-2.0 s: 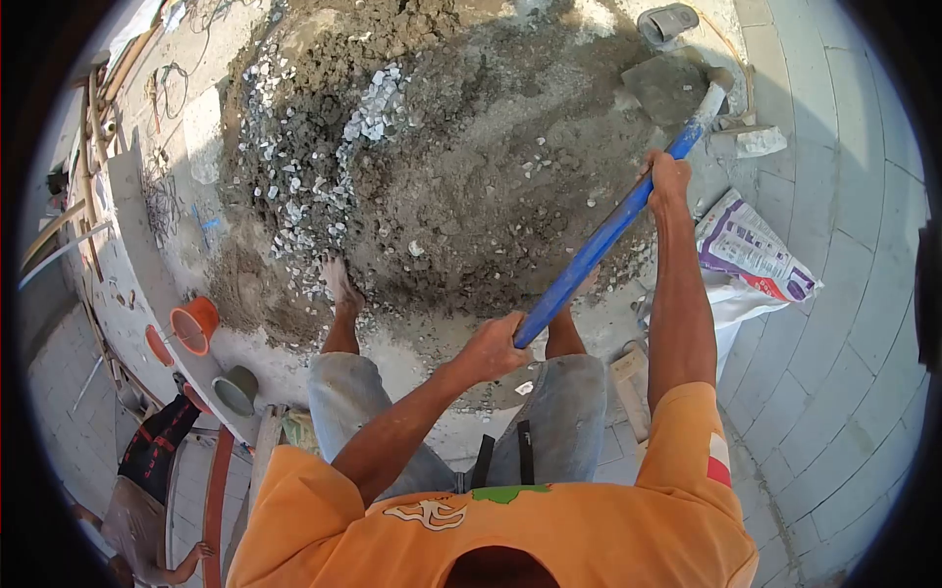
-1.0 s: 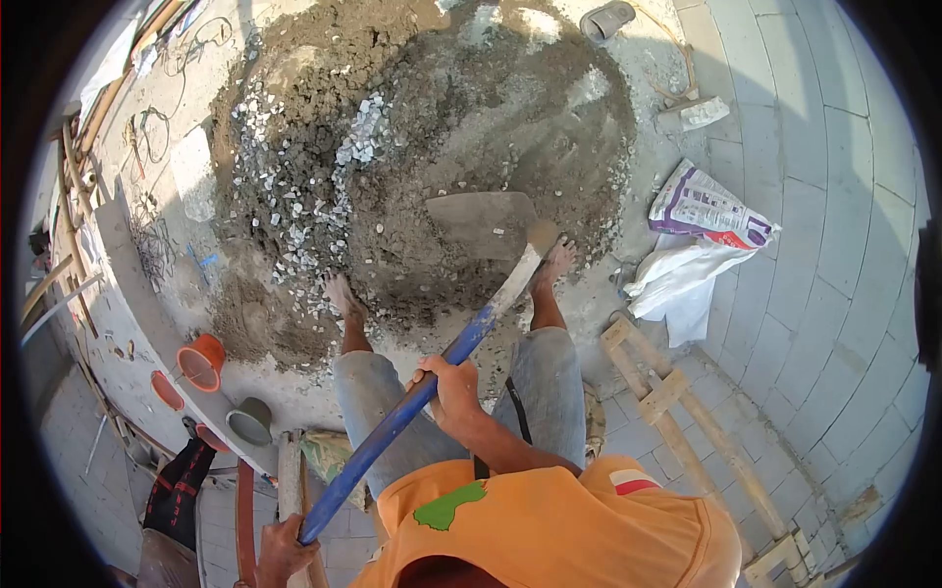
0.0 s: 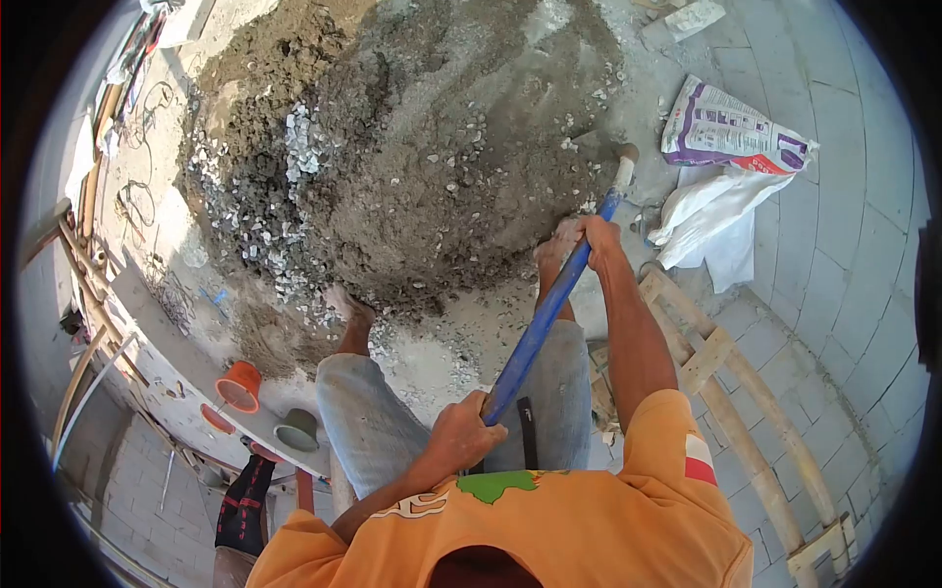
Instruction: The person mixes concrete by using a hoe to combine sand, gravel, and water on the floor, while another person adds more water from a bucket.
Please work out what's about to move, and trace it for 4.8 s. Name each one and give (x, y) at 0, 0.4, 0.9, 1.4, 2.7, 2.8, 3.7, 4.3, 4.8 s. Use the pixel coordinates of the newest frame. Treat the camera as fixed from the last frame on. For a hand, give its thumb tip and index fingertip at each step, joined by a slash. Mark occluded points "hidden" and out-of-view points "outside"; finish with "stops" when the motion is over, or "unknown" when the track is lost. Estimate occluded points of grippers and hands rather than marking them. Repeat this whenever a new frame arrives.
hoe with blue handle: (568, 276) (399, 388) (248, 369) (250, 213) (439, 297) (400, 253) (362, 449) (358, 393) (311, 418)
left hand: (501, 426)/(485, 409) (326, 523)/(319, 502) (307, 491)/(298, 481) (327, 344)/(326, 342) (546, 474)/(532, 463) (541, 452)/(524, 439) (417, 529)/(414, 521) (443, 483)/(443, 471) (427, 490)/(420, 481)
right hand: (580, 219)/(581, 221) (434, 312)/(436, 314) (218, 328)/(226, 312) (237, 150)/(244, 150) (367, 246)/(380, 224) (277, 198)/(298, 160) (341, 415)/(342, 414) (331, 356)/(334, 355) (272, 392)/(271, 385)

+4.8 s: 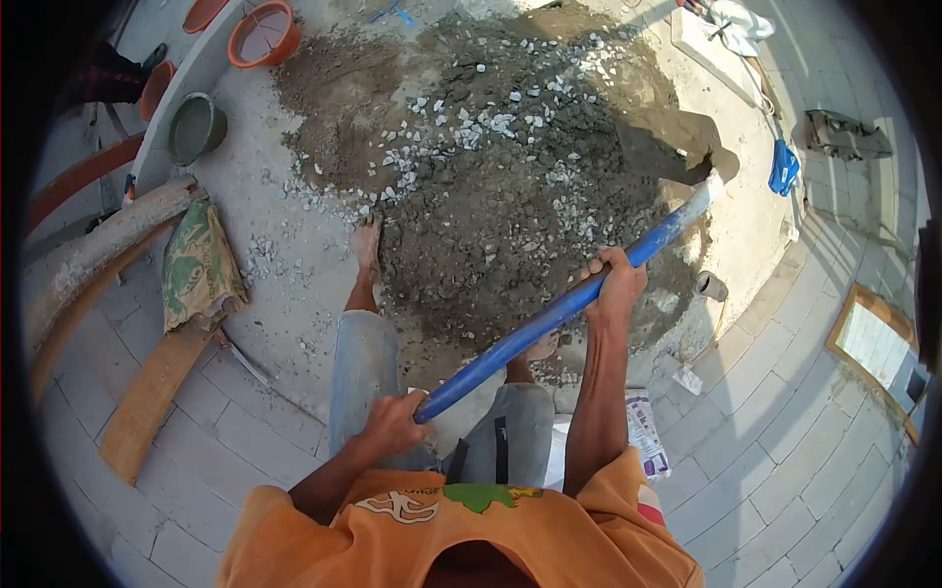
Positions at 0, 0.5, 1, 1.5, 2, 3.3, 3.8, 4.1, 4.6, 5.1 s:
hoe with blue handle: (586, 293) (482, 222) (437, 353) (674, 259) (561, 326) (614, 348) (699, 290) (615, 285) (627, 392) (631, 390)
left hand: (430, 417)/(426, 401) (401, 388)/(396, 379) (290, 440)/(287, 429) (545, 369)/(536, 358) (493, 484)/(481, 476) (466, 284)/(462, 278) (587, 376)/(580, 365) (562, 419)/(553, 414) (533, 533)/(516, 520) (441, 425)/(439, 411)
right hand: (606, 244)/(613, 245) (493, 187)/(497, 190) (454, 320)/(458, 323) (693, 215)/(692, 222) (563, 285)/(563, 287) (645, 322)/(643, 325) (716, 260)/(715, 263) (616, 246)/(613, 250) (624, 338)/(625, 342) (659, 369)/(657, 373)

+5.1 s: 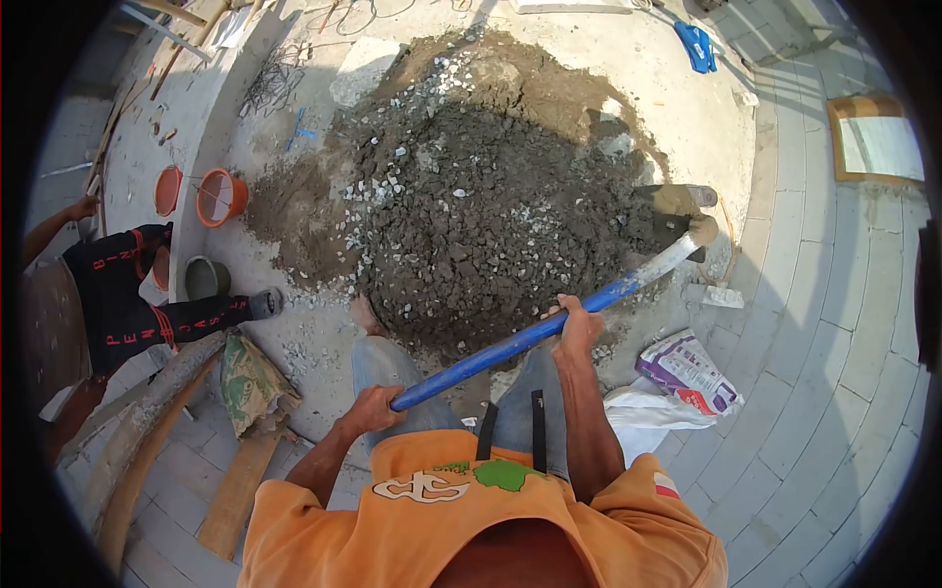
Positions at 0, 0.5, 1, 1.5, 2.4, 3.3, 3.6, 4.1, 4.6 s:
hoe with blue handle: (552, 325) (611, 221) (457, 187) (528, 250) (551, 165) (552, 243) (537, 224) (607, 260) (678, 318)
left hand: (401, 411)/(398, 401) (496, 344)/(493, 330) (480, 292)/(471, 294) (547, 386)/(537, 386) (542, 289)/(535, 286) (530, 408)/(515, 391) (443, 363)/(438, 346) (483, 352)/(483, 341) (627, 389)/(620, 363)
right hand: (564, 292)/(567, 297) (615, 172)/(624, 175) (454, 152)/(458, 155) (517, 215)/(518, 218) (550, 129)/(553, 135) (545, 210)/(547, 211) (547, 185)/(550, 187) (621, 223)/(625, 225) (661, 319)/(652, 327)

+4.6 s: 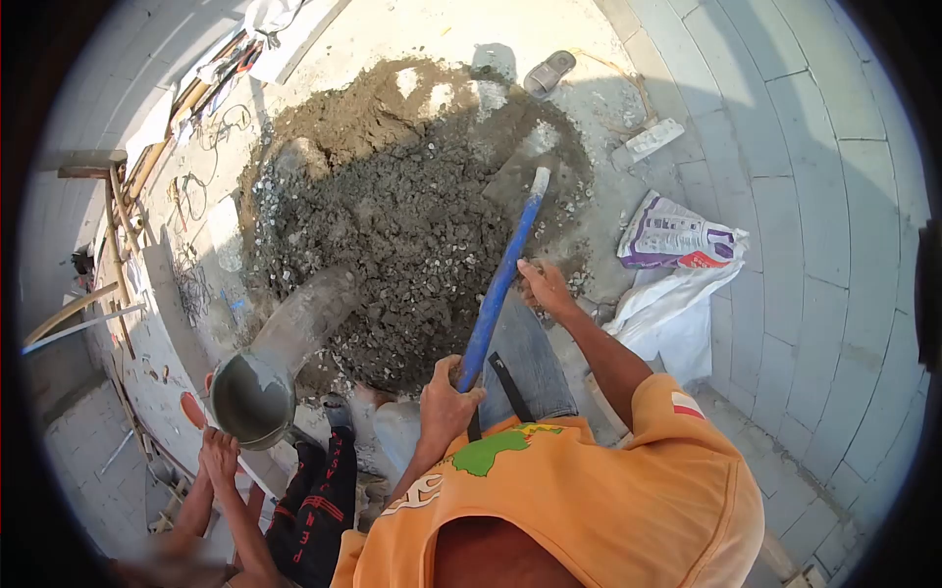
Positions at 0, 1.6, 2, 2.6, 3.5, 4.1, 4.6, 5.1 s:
hoe with blue handle: (508, 268) (484, 303) (545, 239) (562, 217) (579, 168) (614, 155) (598, 132) (585, 149)
left hand: (481, 387)/(464, 363) (470, 357)/(456, 329) (519, 311)/(494, 280) (533, 305)/(503, 282) (567, 261)/(558, 262) (620, 225)/(618, 225) (628, 200)/(626, 199) (599, 214)/(597, 215)
right hand: (523, 262)/(528, 272) (649, 461)/(653, 456) (703, 295)/(699, 295) (729, 198)/(725, 195) (706, 20)/(705, 22) outside outside outside

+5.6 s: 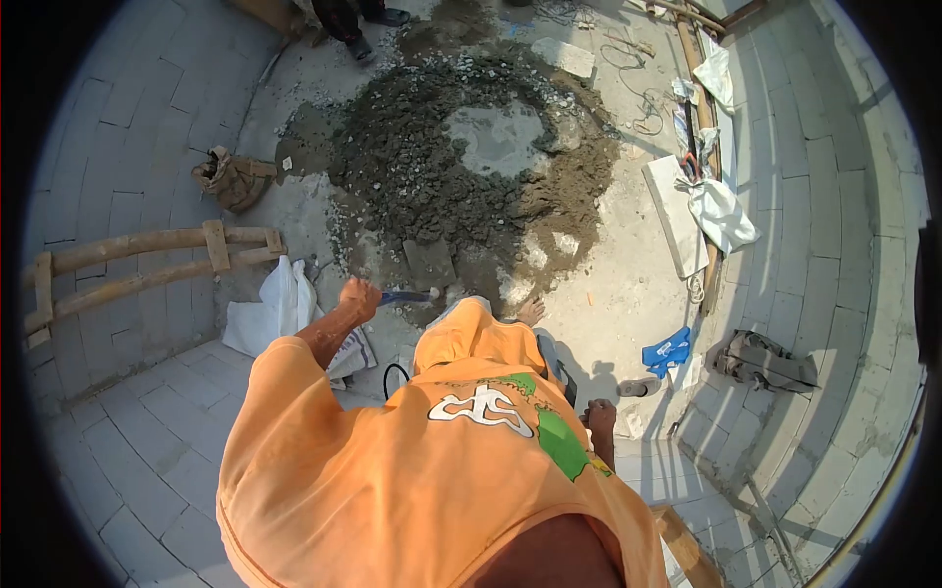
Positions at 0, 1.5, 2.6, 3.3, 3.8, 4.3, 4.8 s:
hoe with blue handle: (405, 295) (398, 234) (496, 130) (529, 146) (504, 151) (475, 161) (473, 197)
left hand: (367, 300)/(367, 298) (355, 251)/(352, 245) (404, 176)/(402, 172) (481, 205)/(476, 206) (458, 211)/(452, 212) (423, 226)/(420, 229) (384, 241)/(376, 239)
right hand: (590, 398)/(590, 397) (633, 296)/(632, 299) (521, 114)/(523, 118) (540, 128)/(540, 131) (511, 137)/(511, 138) (483, 150)/(482, 152) (487, 185)/(489, 188)

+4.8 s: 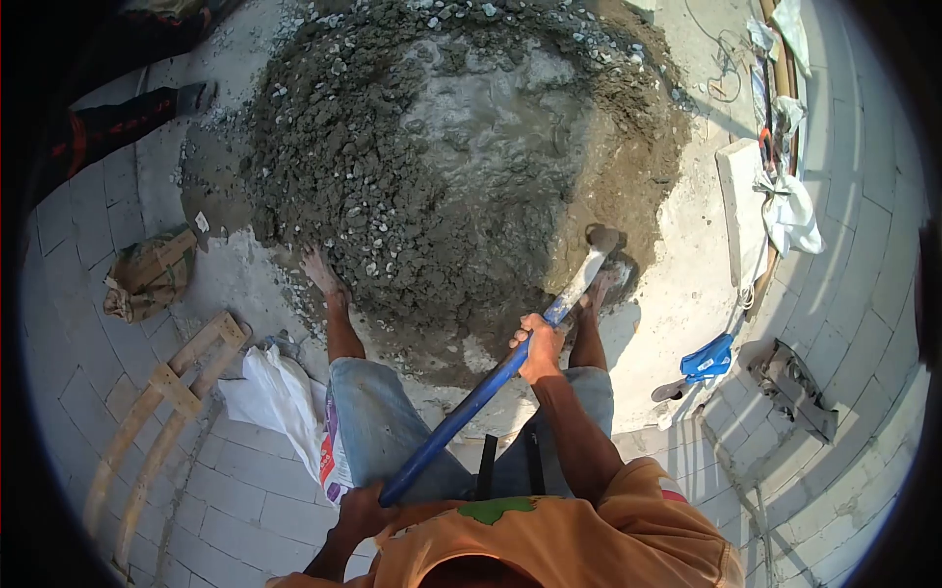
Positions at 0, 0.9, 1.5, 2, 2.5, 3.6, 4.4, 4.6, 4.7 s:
hoe with blue handle: (508, 365) (556, 150) (552, 211) (502, 301) (450, 295) (473, 275) (388, 119) (345, 248) (366, 287)
left hand: (398, 504)/(382, 491) (511, 310)/(500, 303) (466, 398)/(450, 386) (347, 427)/(342, 413) (290, 386)/(286, 376) (406, 475)/(393, 461) (397, 337)/(386, 328) (393, 461)/(384, 453) (392, 484)/(388, 478)
right hand: (527, 313)/(529, 316) (566, 82)/(566, 88) (562, 153)/(562, 155) (534, 250)/(535, 254) (463, 245)/(471, 251) (478, 213)/(476, 216) (392, 49)/(396, 52) (342, 184)/(346, 186) (364, 215)/(367, 219)

